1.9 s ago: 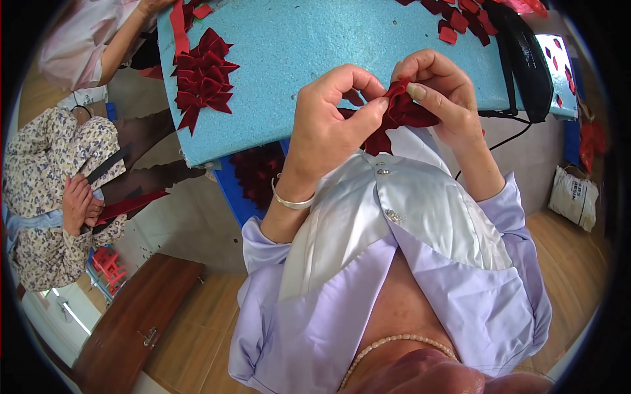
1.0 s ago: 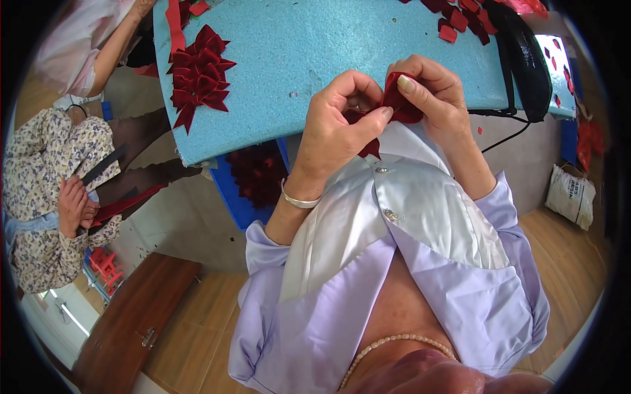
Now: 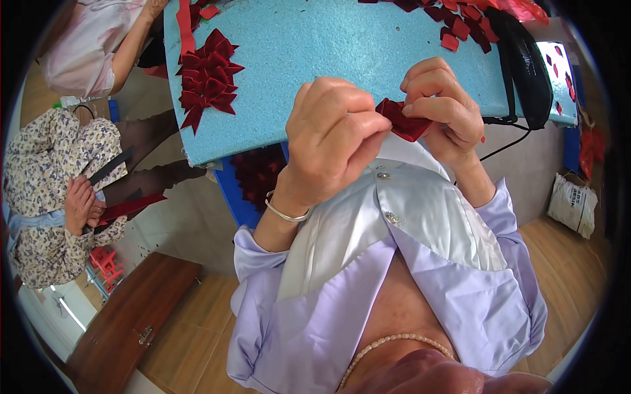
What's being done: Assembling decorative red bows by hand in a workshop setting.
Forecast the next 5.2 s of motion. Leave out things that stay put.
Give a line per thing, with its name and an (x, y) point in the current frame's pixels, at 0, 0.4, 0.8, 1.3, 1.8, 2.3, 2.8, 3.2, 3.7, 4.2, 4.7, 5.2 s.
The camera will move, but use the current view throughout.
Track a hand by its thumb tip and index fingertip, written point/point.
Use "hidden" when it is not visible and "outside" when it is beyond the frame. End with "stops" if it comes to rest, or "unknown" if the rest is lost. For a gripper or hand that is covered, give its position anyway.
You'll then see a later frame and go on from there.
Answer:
dark red velvet ribbon bow: (394, 115) (397, 111) (404, 114) (405, 121) (405, 117) (408, 118) (411, 122) (400, 119) (406, 113) (404, 119) (394, 106) (391, 120)
left hand: (377, 123)/(377, 119) (382, 128)/(388, 121) (386, 122)/(388, 114) (380, 122)/(384, 117) (383, 121)/(386, 114) (387, 119)/(391, 112) (388, 124)/(394, 116) (375, 124)/(378, 113) (384, 119)/(389, 110) (378, 121)/(382, 113) (384, 113)/(384, 98) (383, 111)/(382, 105)
right hand: (408, 126)/(409, 108) (407, 119)/(407, 107) (409, 118)/(410, 106) (409, 116)/(410, 111) (408, 115)/(410, 108) (409, 121)/(413, 110) (408, 127)/(412, 114) (414, 124)/(416, 111) (410, 122)/(414, 110) (410, 123)/(413, 111) (405, 111)/(403, 96) (406, 82)/(404, 101)

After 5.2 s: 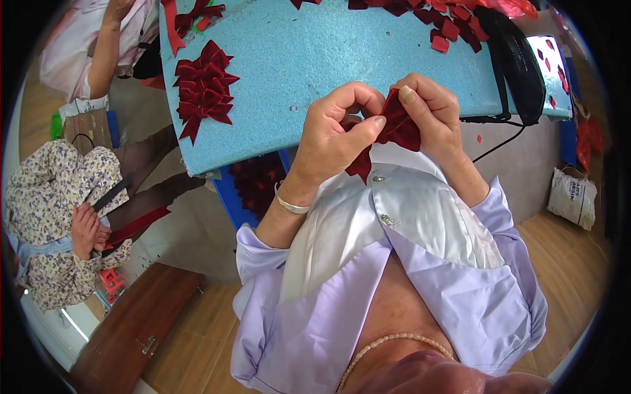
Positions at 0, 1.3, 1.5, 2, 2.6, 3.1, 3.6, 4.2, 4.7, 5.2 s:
dark red velvet ribbon bow: (388, 128) (384, 113) (383, 90) (379, 100) (369, 110) (371, 106) (371, 110) (367, 100) (365, 97) (369, 105)
left hand: (381, 120)/(380, 114) (357, 77)/(365, 67) (361, 93)/(361, 72) (377, 103)/(368, 86) (380, 118)/(374, 97) (373, 113)/(370, 102) (364, 107)/(363, 91) (369, 110)/(366, 98) (364, 102)/(361, 86) (368, 97)/(365, 89)
right hand: (401, 90)/(400, 107) (403, 84)/(398, 87) (416, 74)/(407, 78) (410, 78)/(399, 80) (397, 104)/(388, 89) (407, 103)/(393, 89) (406, 99)/(400, 92) (397, 96)/(396, 88) (398, 98)/(394, 94) (391, 97)/(385, 85)

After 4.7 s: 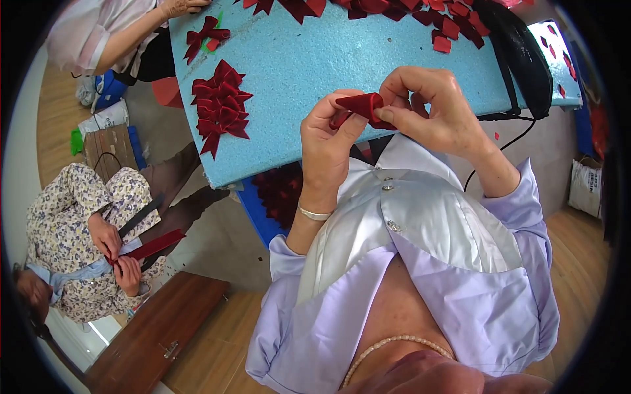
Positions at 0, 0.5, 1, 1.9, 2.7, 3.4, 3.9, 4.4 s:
dark red velvet ribbon bow: (367, 110) (371, 118) (375, 118) (374, 122) (370, 127) (367, 112) (369, 117) (368, 112)
left hand: (366, 115)/(363, 99) (370, 110)/(366, 101) (379, 116)/(373, 105) (366, 117)/(362, 104) (351, 115)/(355, 109) (374, 120)/(362, 104) (381, 122)/(366, 112) (372, 119)/(359, 110)
right hand: (399, 108)/(394, 104) (391, 108)/(386, 96) (379, 85)/(381, 86) (379, 101)/(381, 107) (367, 90)/(369, 87) (372, 76)/(377, 78) (356, 96)/(365, 96) (373, 60)/(364, 66)

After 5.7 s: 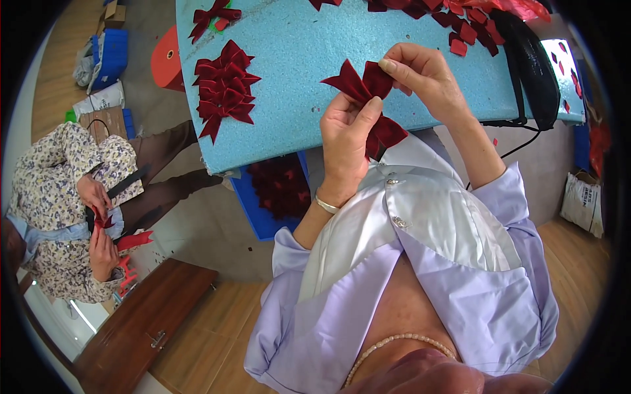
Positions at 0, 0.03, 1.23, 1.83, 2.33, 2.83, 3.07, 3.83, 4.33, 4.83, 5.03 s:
dark red velvet ribbon bow: (373, 100) (372, 100) (360, 109) (351, 107) (354, 107) (354, 106) (354, 109) (360, 107) (359, 105) (361, 104) (349, 103)
left hand: (381, 103)/(376, 92) (380, 103)/(376, 92) (362, 102)/(357, 97) (339, 91)/(345, 98) (342, 92)/(349, 106) (349, 96)/(345, 93) (353, 100)/(345, 94) (363, 107)/(357, 101) (359, 102)/(354, 100) (363, 103)/(354, 100) (351, 102)/(342, 99)
right hand: (383, 64)/(389, 74) (384, 64)/(390, 75) (391, 43)/(388, 51) (383, 95)/(387, 102) (387, 86)/(384, 101) (381, 103)/(383, 101) (380, 98)/(380, 103) (393, 76)/(396, 90) (384, 78)/(379, 86) (388, 67)/(384, 74) (406, 54)/(396, 64)

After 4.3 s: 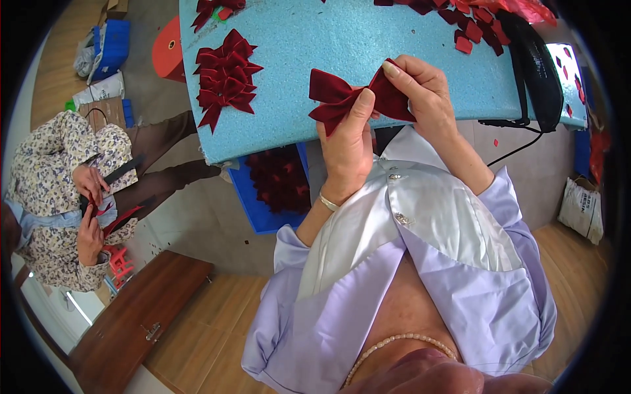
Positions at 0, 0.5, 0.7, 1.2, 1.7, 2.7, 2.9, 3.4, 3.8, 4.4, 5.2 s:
dark red velvet ribbon bow: (363, 97) (364, 96) (352, 95) (348, 87) (362, 76) (354, 81) (352, 80) (356, 83) (357, 86) (359, 87) (370, 91)
left hand: (363, 93)/(358, 90) (367, 94)/(357, 91) (355, 94)/(346, 90) (352, 82)/(342, 79) (321, 87)/(340, 89) (352, 79)/(348, 77) (352, 81)/(347, 78) (358, 84)/(354, 79) (358, 89)/(351, 79) (361, 90)/(359, 81) (376, 91)/(375, 88)
right hand: (389, 70)/(383, 79) (393, 60)/(388, 67) (411, 48)/(401, 57) (396, 78)/(392, 72) (399, 55)/(396, 57) (390, 93)/(389, 86) (396, 75)/(393, 72) (396, 69)/(388, 66) (400, 73)/(395, 70) (394, 82)/(383, 72) (396, 80)/(388, 82)

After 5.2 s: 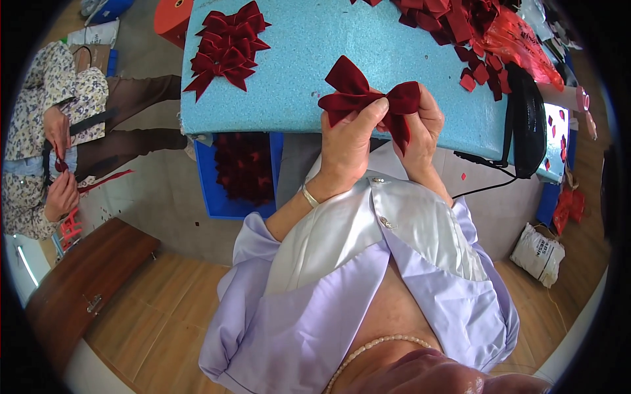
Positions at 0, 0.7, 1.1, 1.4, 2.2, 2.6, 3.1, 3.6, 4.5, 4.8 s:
left hand: (383, 102)/(382, 99) (389, 105)/(389, 102) (391, 106)/(389, 106) (382, 99)/(381, 101) (378, 99)/(375, 95) (378, 101)/(374, 95) (352, 92)/(352, 92) (382, 126)/(381, 93) (370, 133)/(372, 106) (381, 135)/(379, 99)
right hand: (402, 97)/(393, 97) (404, 103)/(394, 102) (405, 104)/(398, 104) (406, 94)/(417, 87) (408, 84)/(401, 93) (407, 73)/(403, 87) (391, 72)/(393, 85) (388, 69)/(396, 77) (412, 86)/(414, 81) (404, 137)/(397, 116)

